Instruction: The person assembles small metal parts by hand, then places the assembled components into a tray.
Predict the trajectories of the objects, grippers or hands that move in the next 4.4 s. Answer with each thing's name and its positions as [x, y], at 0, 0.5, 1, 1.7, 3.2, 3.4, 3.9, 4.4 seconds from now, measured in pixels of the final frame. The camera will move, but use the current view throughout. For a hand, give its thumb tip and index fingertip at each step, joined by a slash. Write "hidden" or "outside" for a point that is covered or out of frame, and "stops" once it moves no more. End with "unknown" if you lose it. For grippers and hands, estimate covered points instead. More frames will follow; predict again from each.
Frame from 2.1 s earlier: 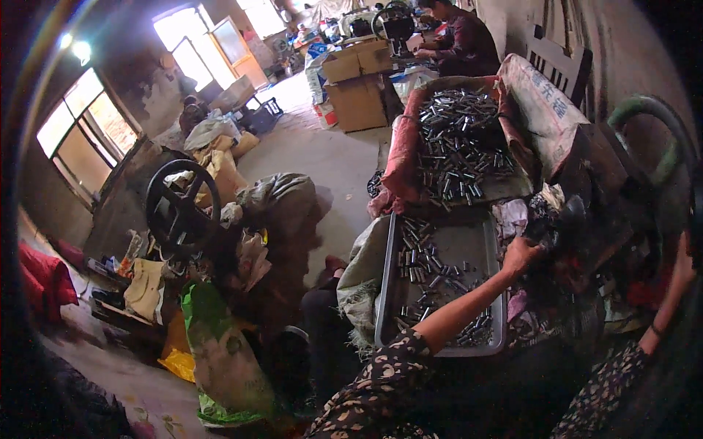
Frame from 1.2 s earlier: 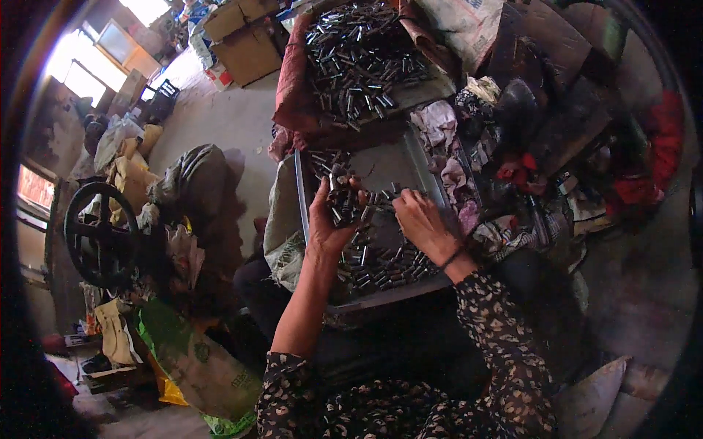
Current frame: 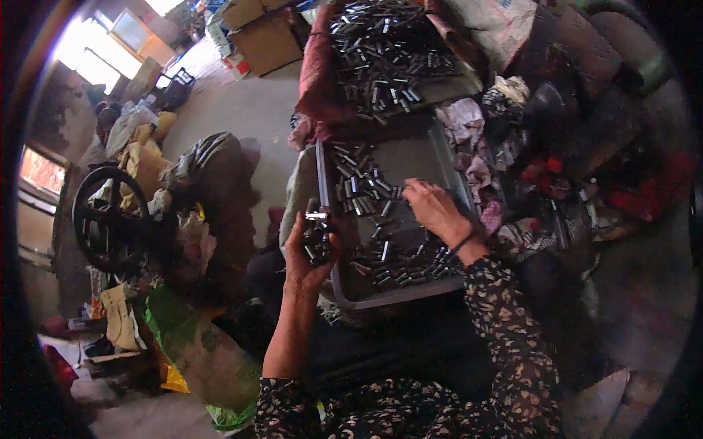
handful of shiny metal sleeves: [316, 235] [305, 221] [303, 198] hidden hidden hidden hidden hidden
small metal sleeve assembly: hidden [433, 193] [450, 191] [457, 184] [432, 197] [432, 198] [428, 204] [441, 208]
left hand: [297, 213]/[316, 209] [295, 202]/[308, 205] [295, 189]/[300, 189] [430, 200]/[428, 194] [423, 202]/[423, 198] [423, 204]/[423, 199] [422, 206]/[421, 206] [428, 217]/[426, 218]
right hand: [414, 199]/[410, 193] [435, 197]/[437, 187] [452, 190]/[445, 181] [461, 184]/[460, 179] [447, 189]/[442, 190] [445, 189]/[441, 192] [435, 197]/[436, 195] [462, 208]/[464, 195]

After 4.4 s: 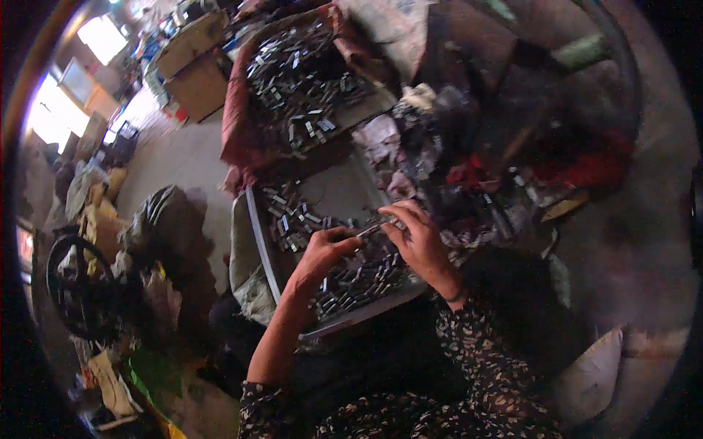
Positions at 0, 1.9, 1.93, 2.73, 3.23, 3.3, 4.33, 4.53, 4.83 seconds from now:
green-spoked press handwheel with red cloth wrap: [560, 71] [554, 71] [549, 71] [546, 79] stops
small metal sleeve assembly: [370, 229] [419, 157] [414, 156] hidden hidden hidden hidden hidden hidden
small metal sleeve assembly: hidden hidden hidden hidden hidden hidden [330, 228] [338, 244] [344, 250]
left hand: [360, 240]/[361, 241] [421, 154]/[422, 166] [416, 155]/[417, 166] [269, 226]/[276, 228] [279, 225]/[290, 225] [281, 225]/[293, 224] [296, 233]/[311, 232] [330, 244]/[330, 244] [339, 255]/[335, 250]
right hand: [389, 226]/[389, 212] [610, 119]/[631, 118] [608, 109]/[631, 107] [327, 219]/[323, 214] [337, 210]/[338, 207] [337, 208]/[338, 206] [332, 232]/[336, 217] [342, 252]/[343, 238] [351, 260]/[349, 248]

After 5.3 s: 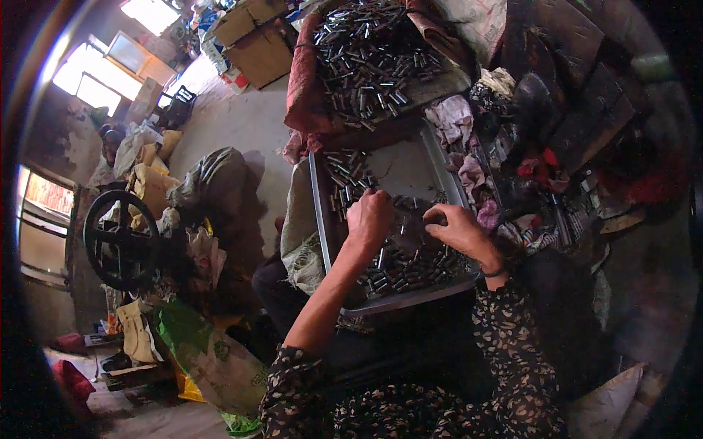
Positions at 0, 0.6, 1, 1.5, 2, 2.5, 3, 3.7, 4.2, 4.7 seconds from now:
green-spoked press handwheel with red cloth wrap: [617, 87] [617, 87] [617, 87] [617, 87] [617, 87] [617, 87] [617, 87] [617, 87] [625, 73] [633, 83]
small metal sleeve assembly: [428, 218] [420, 202] [415, 206] [418, 209] [413, 210] [413, 215] [411, 220] [452, 213] [476, 156] [484, 151]
left hand: [388, 203]/[381, 203] [406, 202]/[412, 198] [408, 212]/[409, 205] [414, 223]/[409, 209] [405, 218]/[407, 213] [408, 222]/[408, 217] [406, 225]/[407, 222] [443, 217]/[440, 214] [473, 159]/[473, 168] [482, 151]/[478, 156]
right hand: [429, 228]/[427, 216] [435, 203]/[433, 198] [432, 198]/[426, 199] [428, 201]/[423, 203] [428, 200]/[423, 204] [425, 205]/[425, 203] [420, 210]/[418, 212] [631, 205]/[649, 195] [661, 149]/[681, 161] unknown

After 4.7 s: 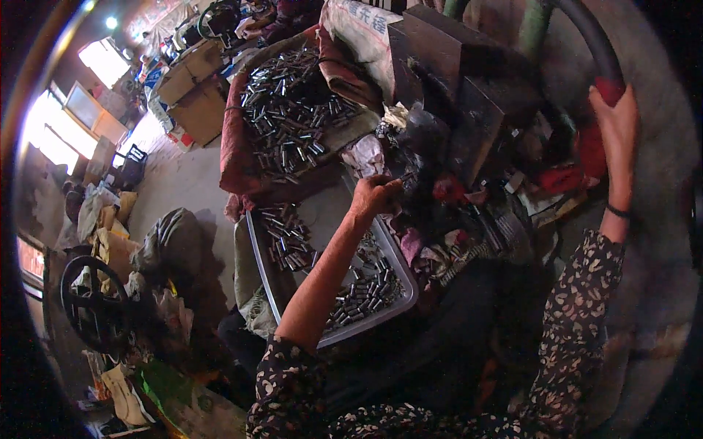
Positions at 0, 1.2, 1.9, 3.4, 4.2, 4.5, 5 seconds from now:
small metal sleeve assembly: hidden hidden [356, 222] [339, 242] [351, 251] [364, 266] [372, 272]
left hand: [398, 182]/[397, 187] [276, 238]/[290, 236] [326, 243]/[324, 238] [331, 249]/[333, 245] [343, 259]/[345, 254] [361, 270]/[363, 265] [368, 275]/[369, 274]
right hand: [593, 84]/[608, 80] [329, 259]/[328, 256] [359, 227]/[358, 215] [356, 240]/[350, 237] [363, 243]/[362, 242] [456, 192]/[459, 193] [446, 187]/[452, 188]

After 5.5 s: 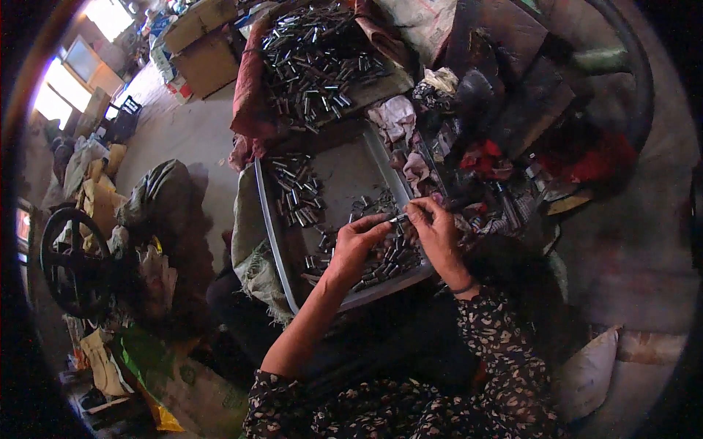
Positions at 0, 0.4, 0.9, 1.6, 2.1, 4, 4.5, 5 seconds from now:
green-spoked press handwheel with red cloth wrap: [573, 71] [573, 71] [573, 71] [573, 71] [573, 71] [579, 78] [594, 89] [563, 79]
small metal sleeve assembly: [398, 218] [389, 224] [391, 228] [391, 232] [404, 219] [429, 149] [446, 144] [419, 143]
left hand: [387, 225]/[388, 220] [379, 228]/[379, 224] [384, 234]/[385, 236] [387, 238]/[386, 238] [397, 221]/[405, 218] [425, 145]/[427, 155] [446, 142]/[440, 148] [426, 140]/[425, 145]
right hand: [410, 206]/[408, 205] [399, 213]/[396, 217] [402, 217]/[399, 220] [399, 218]/[394, 221] [450, 181]/[453, 180] [619, 111]/[637, 117] [626, 92]/[643, 95] [616, 128]/[641, 123]

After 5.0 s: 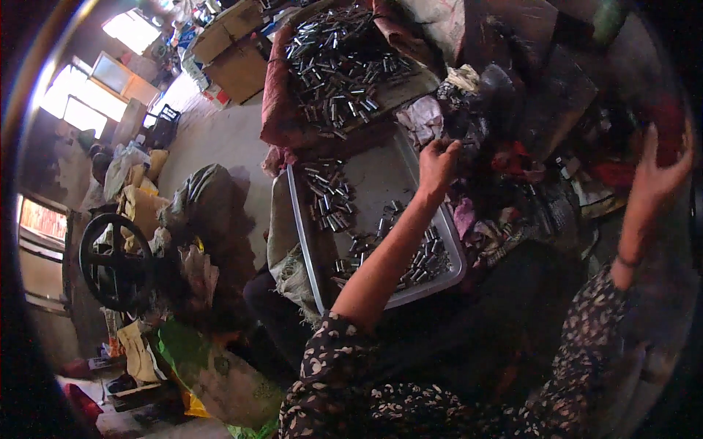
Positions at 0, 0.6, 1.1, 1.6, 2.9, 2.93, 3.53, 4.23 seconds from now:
small metal sleeve assembly: hidden hidden hidden hidden [412, 198] [410, 199] [401, 205] [398, 206]
left hand: [464, 141]/[465, 145] [328, 212]/[338, 205] [385, 261]/[381, 255] [298, 230]/[310, 225] [396, 209]/[392, 203] [394, 210]/[391, 203] [392, 213]/[396, 210] [386, 209]/[391, 207]

